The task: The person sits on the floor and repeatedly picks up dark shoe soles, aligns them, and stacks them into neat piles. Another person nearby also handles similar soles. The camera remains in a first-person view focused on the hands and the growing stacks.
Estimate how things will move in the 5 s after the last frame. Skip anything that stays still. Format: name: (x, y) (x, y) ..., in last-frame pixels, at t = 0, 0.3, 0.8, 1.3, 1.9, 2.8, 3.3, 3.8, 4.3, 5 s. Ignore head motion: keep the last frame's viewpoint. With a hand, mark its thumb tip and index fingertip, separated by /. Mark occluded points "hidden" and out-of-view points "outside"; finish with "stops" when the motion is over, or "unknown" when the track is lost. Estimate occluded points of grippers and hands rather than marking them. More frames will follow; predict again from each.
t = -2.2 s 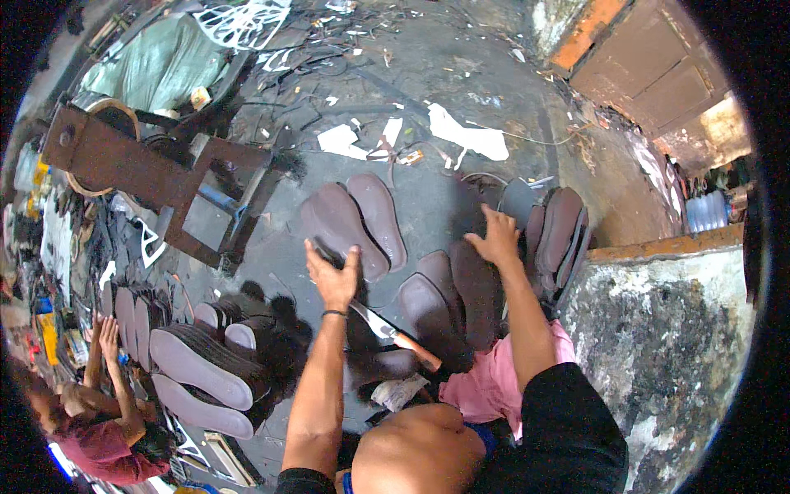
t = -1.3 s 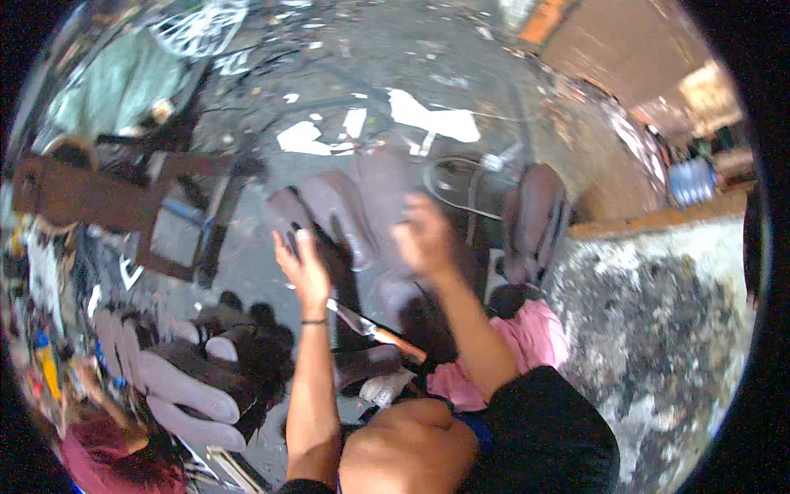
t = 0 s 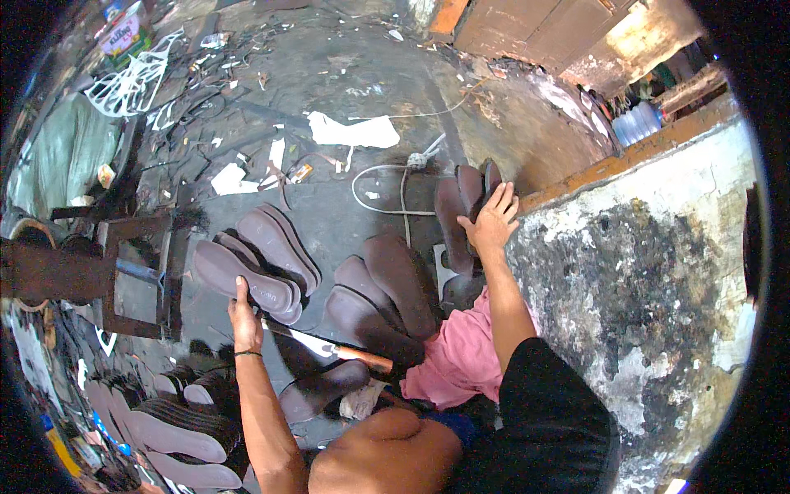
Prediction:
stack of brown shoe soles: (280, 246) (280, 246) (280, 246) (280, 246) (280, 246) (280, 246) (280, 246) (280, 246) (268, 248) (295, 204)
bunch of brown shoe soles: (478, 191) (483, 202) (473, 198) (483, 173) (459, 189) (330, 138) (307, 198) (294, 198) hidden hidden
left hand: (241, 278)/(249, 281) (236, 279)/(246, 282) (236, 281)/(246, 283) (233, 285)/(247, 290) (239, 280)/(245, 284) (241, 280)/(246, 289) (251, 274)/(246, 285) (249, 269)/(245, 277) (246, 273)/(240, 283) (283, 200)/(252, 171)
right hand: (476, 214)/(502, 183) (447, 235)/(467, 202) (469, 195)/(485, 178) (464, 176)/(480, 176) (446, 211)/(486, 182) (343, 176)/(378, 142) (344, 214)/(355, 172) (334, 201)/(346, 167) (268, 257)/(281, 241) (291, 247)/(302, 183)

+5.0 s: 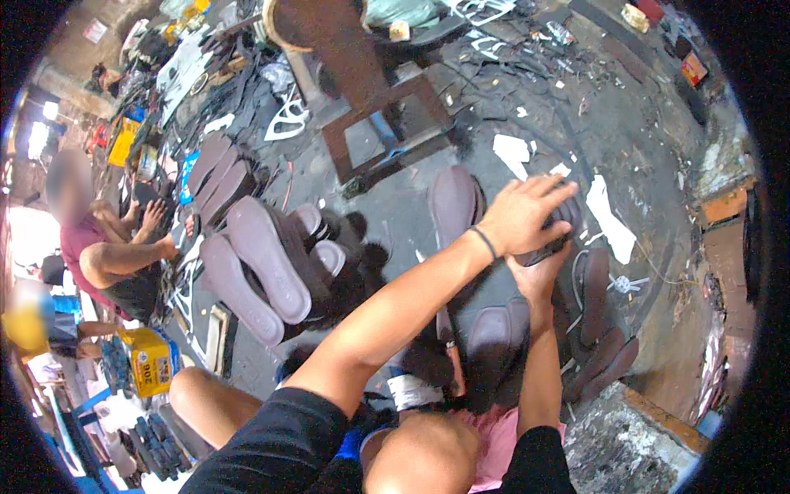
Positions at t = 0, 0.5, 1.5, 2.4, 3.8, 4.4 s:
stack of brown shoe soles: (454, 210) (445, 212) (452, 201) (441, 217) (559, 237) (508, 282)
stack of brown shoe soles: (549, 228) (523, 229) (554, 241) (226, 248) (214, 244) (214, 244)
left hand: (561, 224)/(561, 180) (476, 245)/(487, 217) (538, 263)/(576, 187) (177, 299)/(145, 297) (524, 238)/(585, 183) (500, 325)/(515, 199)
right hand: (505, 246)/(561, 217) (514, 247)/(558, 220) (535, 293)/(559, 235) (416, 246)/(470, 229) (515, 269)/(564, 249) (521, 343)/(525, 250)

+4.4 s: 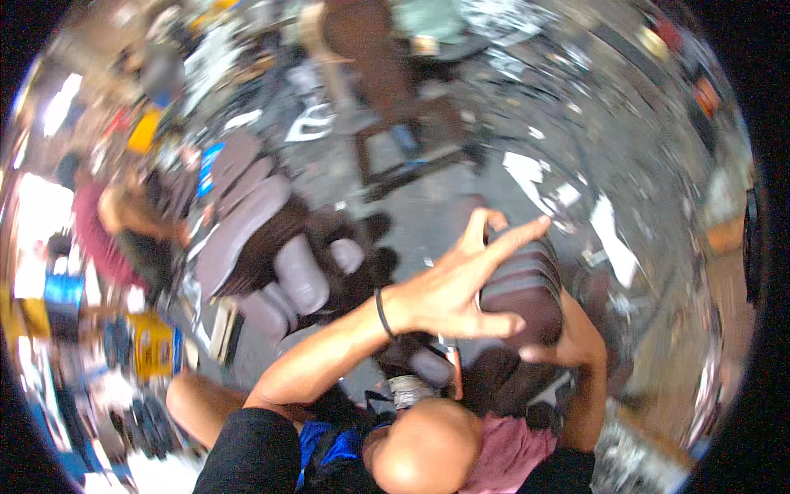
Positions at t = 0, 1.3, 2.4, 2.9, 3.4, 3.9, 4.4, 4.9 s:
stack of brown shoe soles: (521, 290) (333, 243) (278, 270) stops
small bundle of brown soles: hidden hidden hidden (598, 319) (594, 305) (624, 374) (591, 380) (572, 236)
left hand: (509, 328)/(535, 218) (317, 312)/(279, 301) (300, 340)/(282, 313) (413, 342)/(414, 320) (466, 292)/(465, 273) (469, 258)/(446, 228) (480, 270)/(459, 231) (496, 256)/(466, 241)
right hand: (525, 353)/(539, 268) (387, 162)/(381, 171) (325, 190)/(345, 198) (479, 265)/(508, 245) (573, 323)/(606, 314) (600, 358)/(620, 376) (584, 376)/(598, 383) (552, 261)/(583, 253)

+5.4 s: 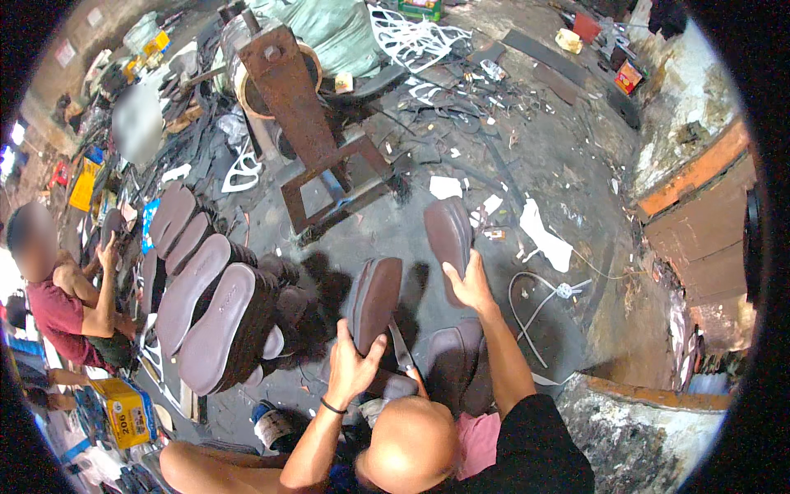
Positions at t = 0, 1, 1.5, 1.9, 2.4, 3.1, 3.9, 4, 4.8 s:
small bundle of brown soles: (374, 303) (425, 271) (425, 258) (427, 251) (426, 266) (357, 374) (97, 391) (102, 388) (102, 308)
small bundle of brown soles: (449, 235) (477, 256) (469, 256) (480, 252) (484, 255) (468, 255) (494, 228) (501, 220) (503, 214)
left hand: (384, 338)/(356, 318) (425, 278)/(404, 272) (423, 281)/(400, 256) (430, 280)/(407, 256) (429, 282)/(402, 261) (366, 382)/(322, 336) (125, 421)/(96, 404) (127, 418)/(99, 399) (114, 329)/(99, 308)
right hand: (448, 268)/(471, 250) (474, 282)/(492, 267) (471, 278)/(491, 266) (468, 278)/(492, 269) (470, 276)/(494, 270) (473, 281)/(490, 264) (504, 242)/(531, 229) (506, 234)/(536, 221) (509, 245)/(544, 223)

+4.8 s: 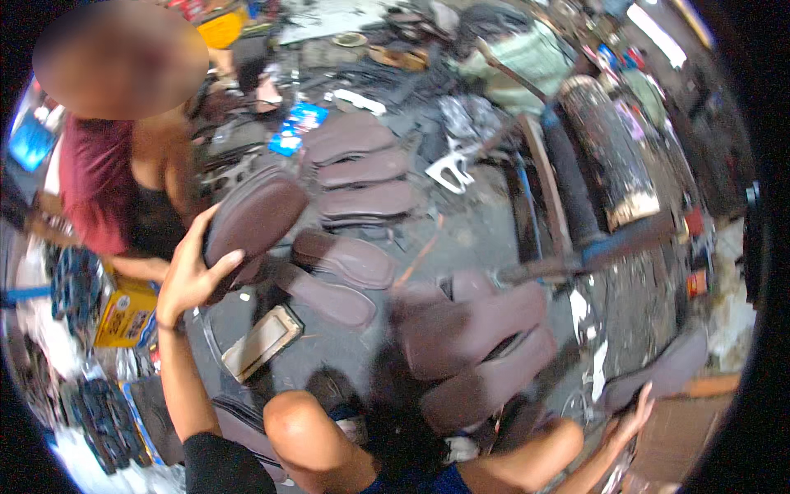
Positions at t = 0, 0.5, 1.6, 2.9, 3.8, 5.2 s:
small bundle of brown soles: (255, 225) (136, 237) (94, 313) (82, 349) (233, 352) (246, 362)
small bundle of brown soles: (657, 370) (618, 419) (676, 329) (263, 388) (314, 335) (335, 333)
left hand: (239, 256)/(220, 205) (128, 274)/(118, 244) (109, 458)/(100, 391) (98, 410)/(80, 370) (234, 362)/(231, 347) (255, 379)/(238, 364)
right hand: (650, 384)/(653, 377) (612, 432)/(611, 423) (673, 371)/(673, 343) (284, 394)/(294, 365) (322, 346)/(331, 329) (340, 349)/(354, 337)

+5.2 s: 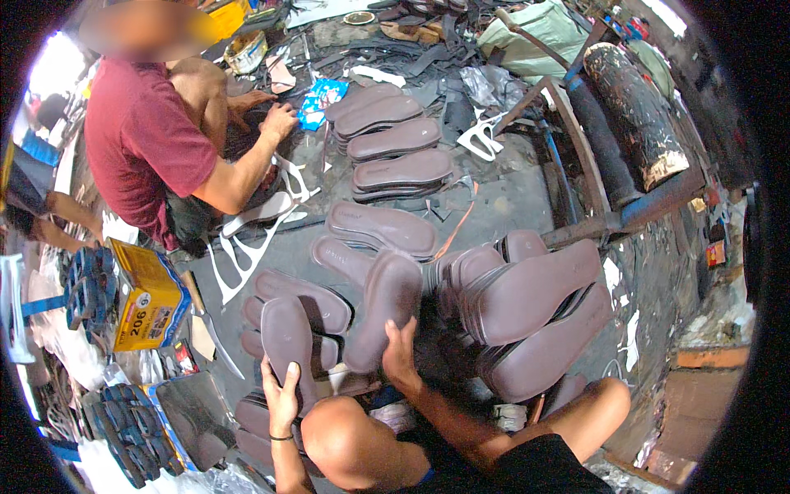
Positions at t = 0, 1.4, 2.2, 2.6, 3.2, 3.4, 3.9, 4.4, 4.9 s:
small bundle of brown soles: (288, 346) (295, 350) (334, 329) (309, 339) (312, 337) (311, 326) (354, 82) stops
small bundle of brown soles: (386, 306) (415, 166) stops
left hand: (294, 365)/(274, 350) (302, 375)/(284, 360) (320, 389)/(304, 354) (280, 383)/(276, 366) (282, 377)/(283, 369) (276, 373)/(279, 363) (277, 309)/(283, 286) (393, 322)/(391, 326) unknown
right hand: (386, 326)/(399, 312) (407, 185)/(424, 189) (357, 292)/(368, 272) (339, 310)/(352, 289) (349, 308)/(359, 291) (365, 299)/(366, 285) (370, 318)/(352, 318) (528, 401)/(530, 397) (532, 278)/(501, 275)

